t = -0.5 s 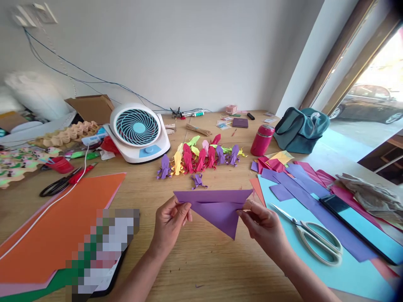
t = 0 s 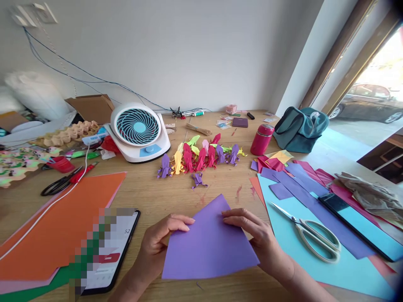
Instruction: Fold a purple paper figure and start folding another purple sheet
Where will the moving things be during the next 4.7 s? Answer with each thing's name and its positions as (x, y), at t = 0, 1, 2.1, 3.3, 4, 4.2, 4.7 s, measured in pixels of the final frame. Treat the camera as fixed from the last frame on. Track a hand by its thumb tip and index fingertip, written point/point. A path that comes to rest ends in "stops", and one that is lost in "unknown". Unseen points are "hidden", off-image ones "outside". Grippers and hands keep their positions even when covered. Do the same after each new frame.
purple paper folded into a triangle: (210, 246) (211, 267) (210, 283) (210, 282) (211, 288) (210, 293) (212, 276)
left hand: (187, 240)/(189, 235) (185, 300)/(199, 258) (221, 231)/(225, 210) (227, 231)/(225, 207) (232, 242)/(228, 211) (231, 248)/(228, 217) outside/(201, 276)
right hand: (234, 232)/(224, 225) (247, 284)/(219, 257) (250, 291)/(222, 265) (250, 293)/(221, 265) (249, 292)/(221, 264) stops

